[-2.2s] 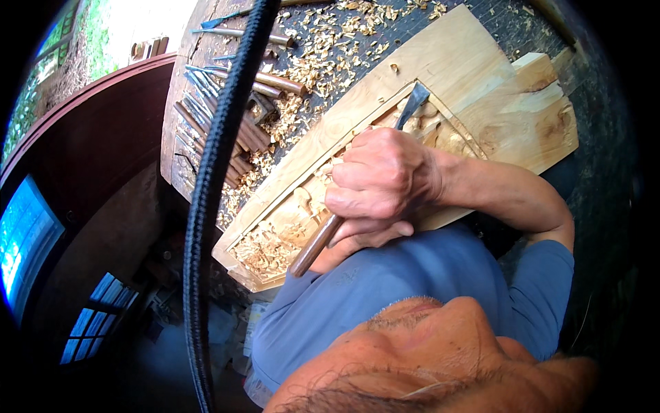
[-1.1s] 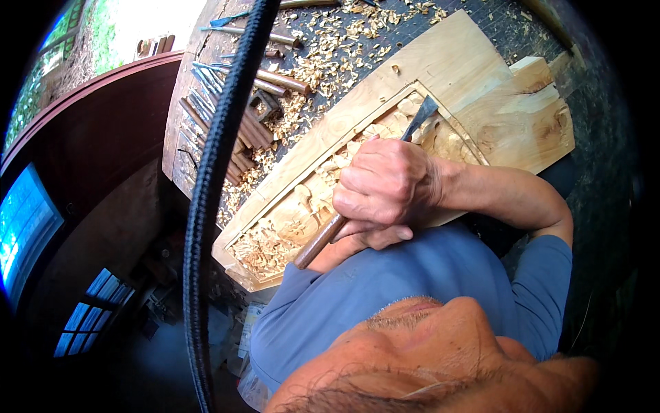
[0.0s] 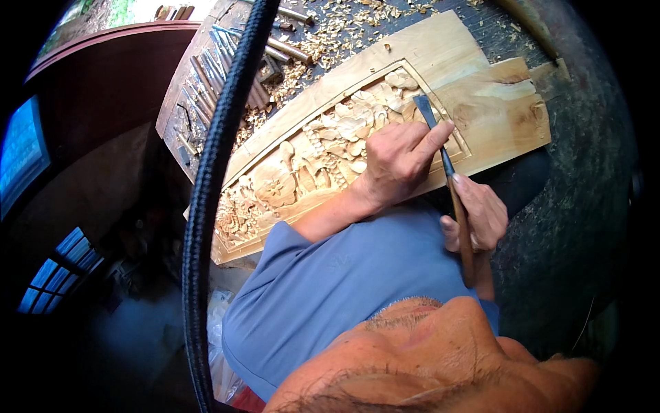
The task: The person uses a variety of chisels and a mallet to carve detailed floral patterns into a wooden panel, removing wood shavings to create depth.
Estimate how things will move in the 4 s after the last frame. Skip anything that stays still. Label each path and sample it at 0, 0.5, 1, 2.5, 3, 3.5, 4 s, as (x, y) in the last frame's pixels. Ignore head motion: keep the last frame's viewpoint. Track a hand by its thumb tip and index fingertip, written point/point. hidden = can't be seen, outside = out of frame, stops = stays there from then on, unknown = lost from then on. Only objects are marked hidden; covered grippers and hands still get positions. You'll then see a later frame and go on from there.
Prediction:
flat chisel with wooden handle: (452, 186) (443, 163) (445, 161) (446, 154) (445, 148) (446, 145) (459, 161)
left hand: (432, 142)/(451, 124) (434, 143)/(446, 122) (436, 144)/(443, 125) (435, 135)/(438, 118) (433, 131)/(438, 112) (433, 125)/(439, 106) (445, 154)/(456, 127)
right hand: (447, 217)/(460, 176) (442, 177)/(445, 147) (445, 173)/(444, 143) (449, 166)/(442, 138) (448, 160)/(441, 132) (449, 157)/(439, 130) (466, 186)/(462, 156)

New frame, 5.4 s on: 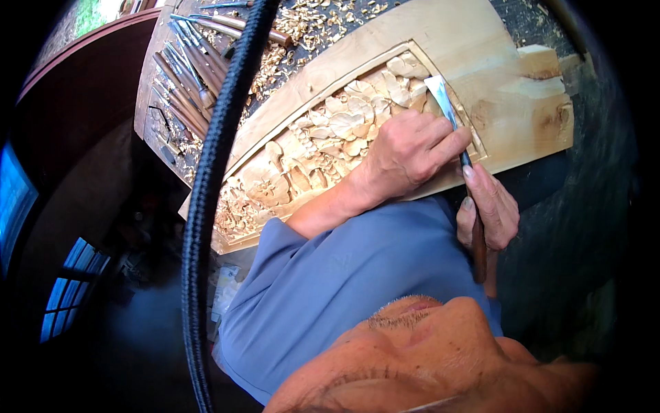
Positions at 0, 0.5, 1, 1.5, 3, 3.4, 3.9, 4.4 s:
flat chisel with wooden handle: (469, 173) (467, 169) (470, 171) (469, 166) (468, 157) (469, 154) stops
left hand: (454, 153)/(460, 135) (448, 145)/(462, 128) (451, 149)/(462, 130) (449, 144)/(459, 125) (449, 134)/(459, 115) (453, 132)/(457, 111) (447, 127)/(460, 108) (455, 130)/(456, 110)
right hand: (470, 192)/(470, 167) (471, 184)/(468, 162) (473, 185)/(469, 163) (473, 180)/(469, 158) (473, 171)/(467, 146) (472, 166)/(466, 142) (474, 168)/(467, 141) (474, 162)/(467, 139)

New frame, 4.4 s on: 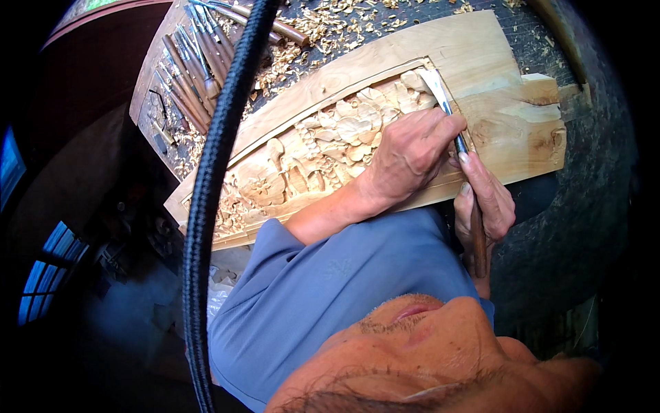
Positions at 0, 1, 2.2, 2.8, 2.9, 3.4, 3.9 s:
flat chisel with wooden handle: (465, 164) (535, 172) (320, 37) (289, 51) (333, 74) (520, 79) (530, 77)
left hand: (453, 145)/(457, 127) (457, 167)/(460, 151) (432, 202)/(406, 197) (433, 188)/(411, 184) (433, 185)/(411, 182) (428, 181)/(406, 180) (425, 193)/(403, 190)
right hand: (468, 176)/(465, 154) (530, 205)/(539, 172) (307, 43)/(298, 31) (275, 60)/(276, 47) (301, 72)/(292, 54) (504, 73)/(515, 54) (519, 74)/(522, 56)

